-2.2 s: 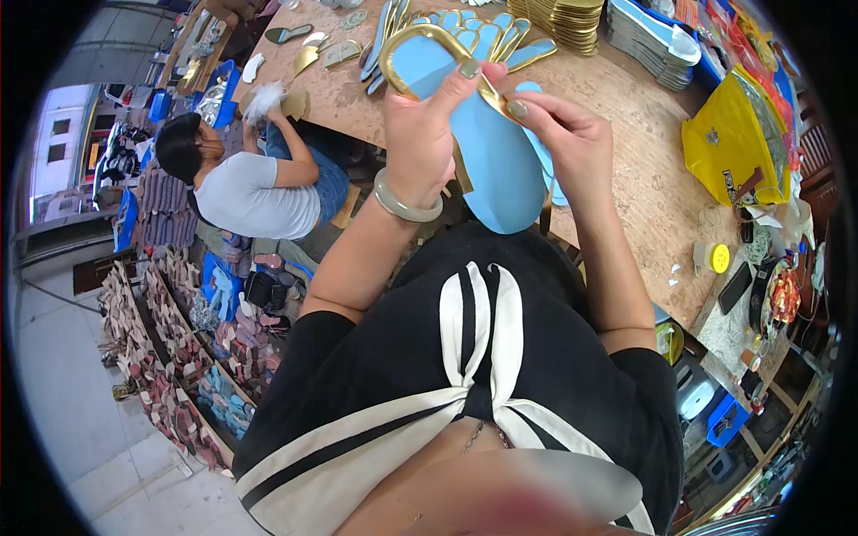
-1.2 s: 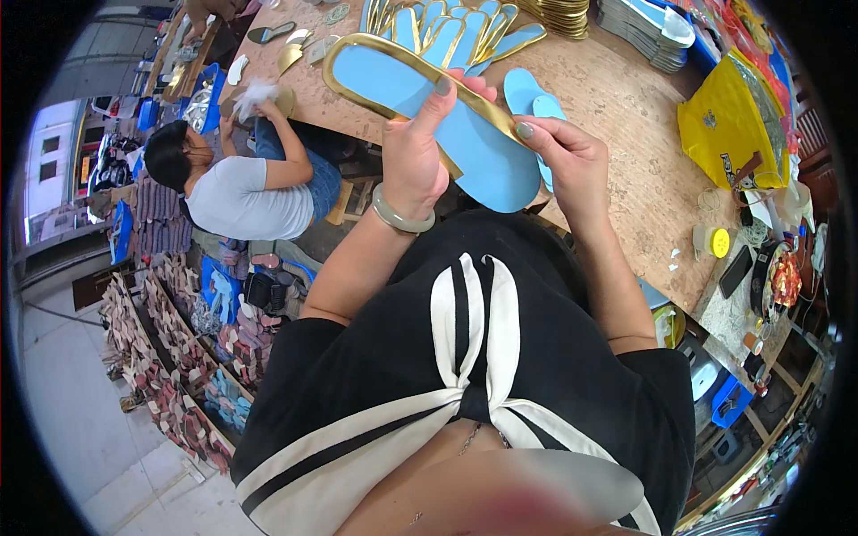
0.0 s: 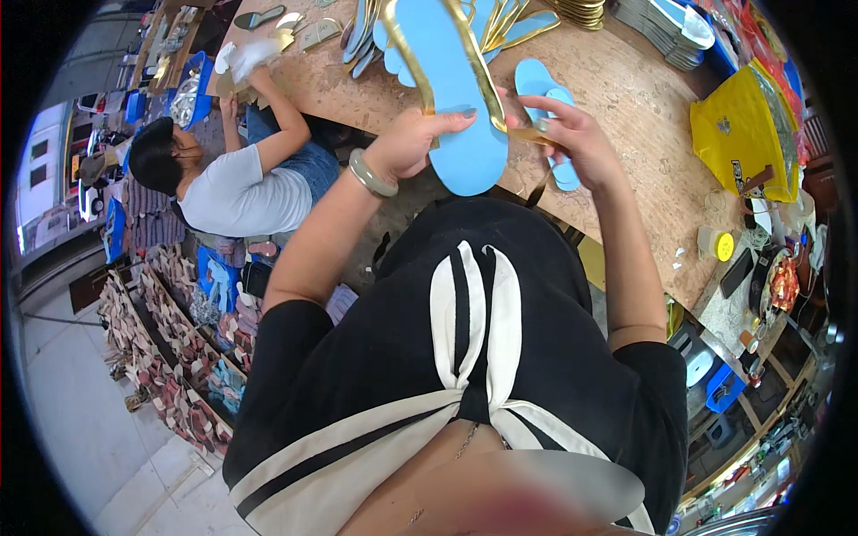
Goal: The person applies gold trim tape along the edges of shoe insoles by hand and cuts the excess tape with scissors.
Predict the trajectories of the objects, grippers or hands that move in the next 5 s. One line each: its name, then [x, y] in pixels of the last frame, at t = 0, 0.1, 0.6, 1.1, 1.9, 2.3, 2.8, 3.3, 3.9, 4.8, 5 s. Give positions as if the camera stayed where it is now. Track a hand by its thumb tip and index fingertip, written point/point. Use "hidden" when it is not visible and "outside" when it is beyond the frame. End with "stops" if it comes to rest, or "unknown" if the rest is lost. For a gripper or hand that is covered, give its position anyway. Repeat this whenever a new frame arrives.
light blue insole with gold trim: [449, 80] [463, 76] [489, 65] [427, 82] [452, 136] [440, 118] [420, 97] [436, 90] [437, 103] [445, 39] [445, 39]
scissors with orange and red handles: hidden [530, 200] [530, 200] [474, 147] [514, 161] [502, 155] hidden hidden hidden [435, 116] [435, 116]
gold trim tape strip: [530, 137] [546, 140] [611, 80] [585, 90] [582, 91] [581, 91] [575, 90] [575, 90] [575, 90] [575, 87] [553, 88]
left hand: [473, 115]/[494, 99] [479, 118]/[504, 105] [457, 77]/[479, 58] [439, 84]/[459, 91] [457, 123]/[467, 104] [451, 129]/[461, 105] [436, 99]/[453, 90] [436, 92]/[444, 98] [431, 45]/[443, 60] [481, 136]/[488, 141] [495, 104]/[507, 109]
right hand: [542, 123]/[524, 110] [561, 132]/[545, 113] [670, 103]/[674, 87] [472, 150]/[480, 131] [507, 182]/[501, 161] [488, 168]/[491, 162] [460, 134]/[461, 127] [456, 114]/[449, 120] [455, 40]/[445, 57] [509, 101]/[516, 102] [509, 104]/[516, 106]

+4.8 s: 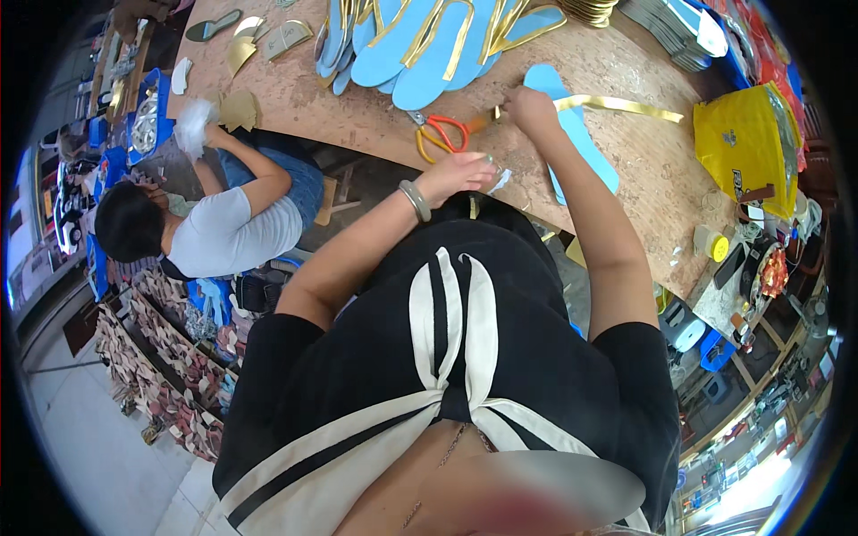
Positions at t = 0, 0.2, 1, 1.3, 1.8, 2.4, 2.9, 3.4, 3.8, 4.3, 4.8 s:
light blue insole with a small reddish mark: [589, 147] [589, 147] [562, 145] [557, 168] [558, 310] [520, 305] [526, 341] [492, 280] [475, 319] [490, 304] [475, 268]
gold trim tape strip: [585, 100] [577, 125] [566, 304] [530, 251] [587, 276] [574, 304] [575, 340] [547, 296] [524, 305] [537, 332] [520, 277]
left hand: [487, 161]/[492, 161] [505, 131]/[514, 130] [430, 214]/[440, 176] [516, 213]/[506, 169] [551, 279]/[556, 243] [479, 252]/[474, 212] [493, 289]/[485, 246] [487, 253]/[490, 187] [465, 278]/[485, 219] [480, 265]/[494, 215] [499, 263]/[493, 223]
right hand: [508, 108]/[515, 109] [519, 130]/[525, 129] [581, 151]/[583, 127] [559, 188]/[560, 176] [588, 192]/[561, 172] [553, 215]/[539, 205] [548, 247]/[536, 240] [527, 225]/[504, 206] [528, 247]/[514, 234] [523, 245]/[513, 240] [504, 192]/[488, 171]

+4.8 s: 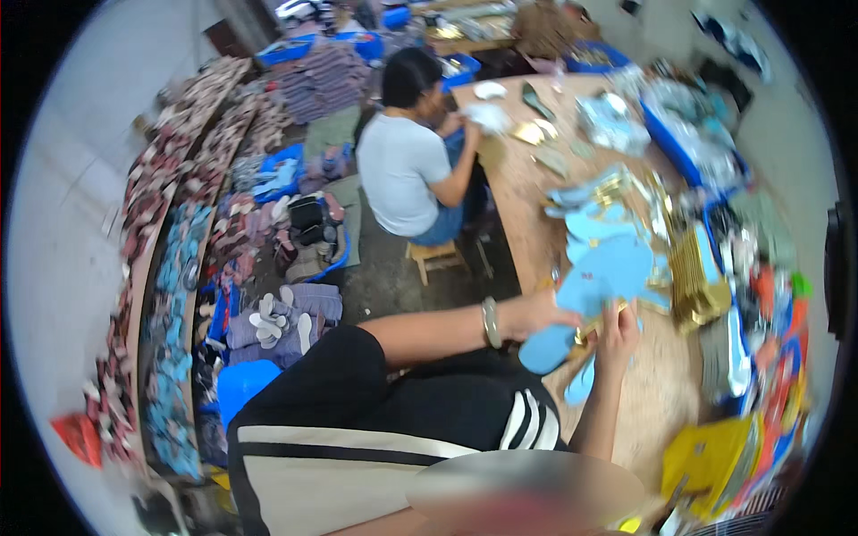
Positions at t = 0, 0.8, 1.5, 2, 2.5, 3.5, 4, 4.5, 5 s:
light blue insole with a small reddish mark: [590, 295] [603, 265] [569, 251] [585, 269] [580, 321] [597, 316] [590, 304] [587, 289] [583, 282]
gold trim tape strip: [590, 331] [617, 287] [588, 320] [615, 338] [645, 341] [621, 284] [604, 309] [611, 315] [599, 309]
left hand: [583, 319]/[593, 305] [600, 293]/[607, 264] [587, 276]/[594, 274] [602, 269]/[600, 225] [603, 339]/[606, 329] [631, 285]/[639, 275] [623, 262]/[630, 260] [614, 277]/[622, 276] [612, 276]/[614, 272]
right hand: [605, 303]/[604, 291] [604, 323]/[601, 314] [598, 332]/[599, 321] [609, 327]/[612, 327] [654, 318]/[658, 299] [616, 305]/[620, 295] [612, 318]/[612, 309] [622, 322]/[621, 313] [604, 316]/[601, 313]

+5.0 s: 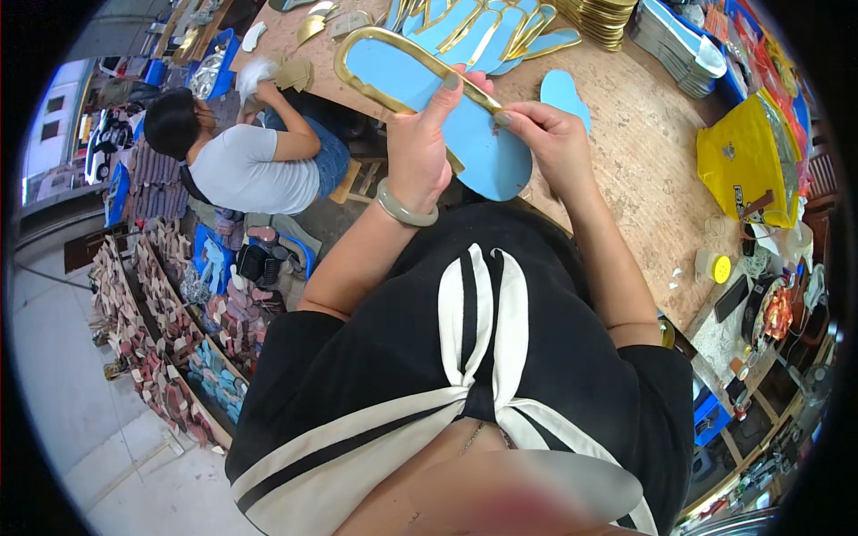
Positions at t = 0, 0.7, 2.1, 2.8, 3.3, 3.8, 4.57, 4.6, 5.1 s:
light blue insole with a small reddish mark: [442, 110] [377, 142] [354, 135] [470, 1] [584, 139] [575, 98] [579, 108] [573, 106] [540, 127]
scissors with orange and red handles: [450, 116] [450, 116] [450, 116] [599, 149] [623, 177] [609, 173] [645, 210] stops
gold trim tape strip: [496, 111] [482, 170] [424, 156] [561, 26] [617, 127] [608, 151] stops
left hand: [458, 80]/[463, 69] [398, 147]/[406, 133] [361, 151]/[369, 149] [512, 18]/[515, 17] [603, 128]/[627, 115] [584, 122]/[600, 112] [599, 108]/[605, 115] [596, 101]/[602, 110] [558, 63]/[567, 81]
right hand: [504, 118]/[500, 115] [429, 130]/[419, 130] [474, 122]/[472, 104] [577, 171]/[594, 150] [592, 183]/[611, 172] [588, 174]/[599, 171] [600, 142]/[585, 148] [595, 143]/[582, 148] [582, 59]/[562, 49]

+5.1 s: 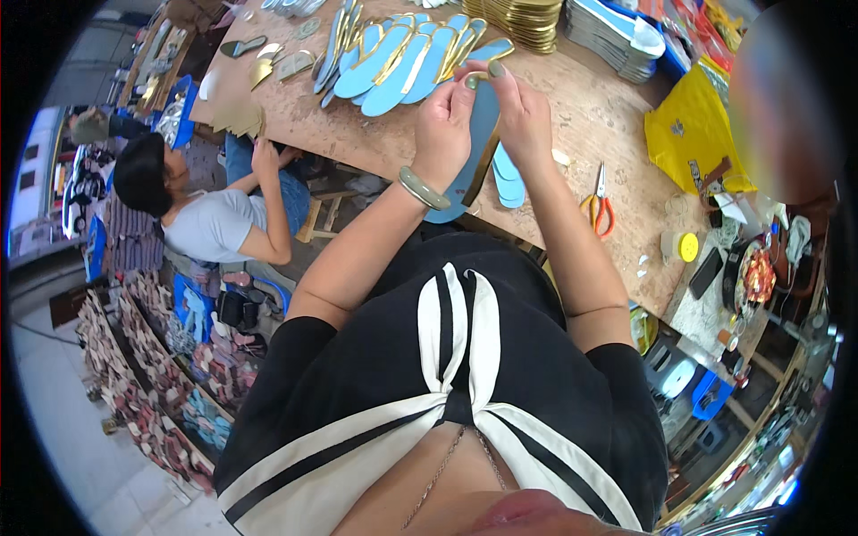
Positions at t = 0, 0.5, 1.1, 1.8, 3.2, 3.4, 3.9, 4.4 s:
light blue insole with a small reddish mark: [469, 145] [422, 120] [444, 161] [514, 161] [394, 38] stops
gold trim tape strip: [559, 157] [559, 157] hidden hidden [467, 20] outside outside hidden
left hand: [468, 80]/[483, 96] [363, 53]/[407, 49] [400, 82]/[453, 87] [479, 207]/[524, 211] [297, 102]/[349, 4] [242, 104]/[256, 50] [169, 87]/[163, 72] [141, 217]/[143, 174]
right hand: [491, 71]/[474, 65] [419, 196]/[420, 149] [468, 86]/[457, 73] [596, 114]/[549, 74] [469, 24]/[457, 13] outside outside [385, 92]/[378, 88]

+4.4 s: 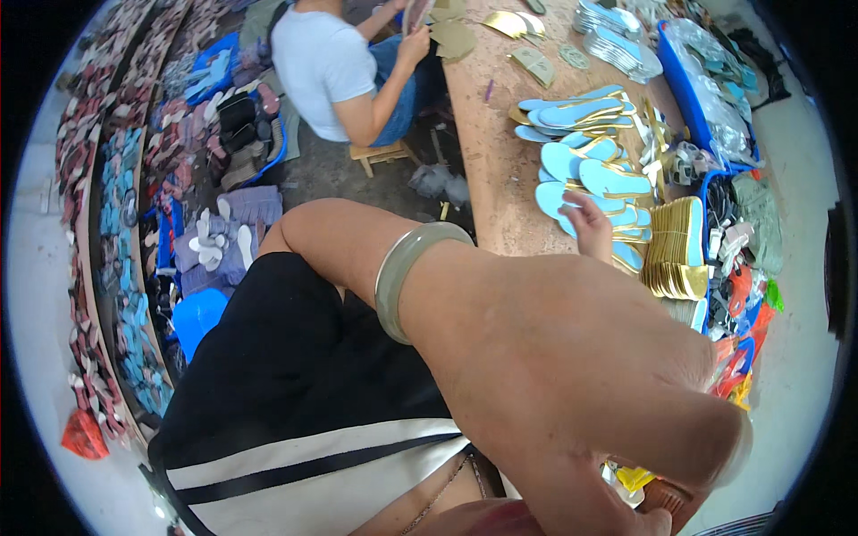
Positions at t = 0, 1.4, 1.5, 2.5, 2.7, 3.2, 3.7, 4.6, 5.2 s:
left hand: [617, 506]/[653, 449] [205, 216]/[211, 210] [205, 215]/[212, 210] [240, 71]/[244, 67] [238, 40]/[243, 36] [240, 5]/[244, 2] outside outside outside
right hand: [569, 207]/[568, 195] [246, 178]/[247, 172] [243, 173]/[244, 167] [264, 28]/[267, 27] [260, 7]/[265, 5] outside outside outside outside

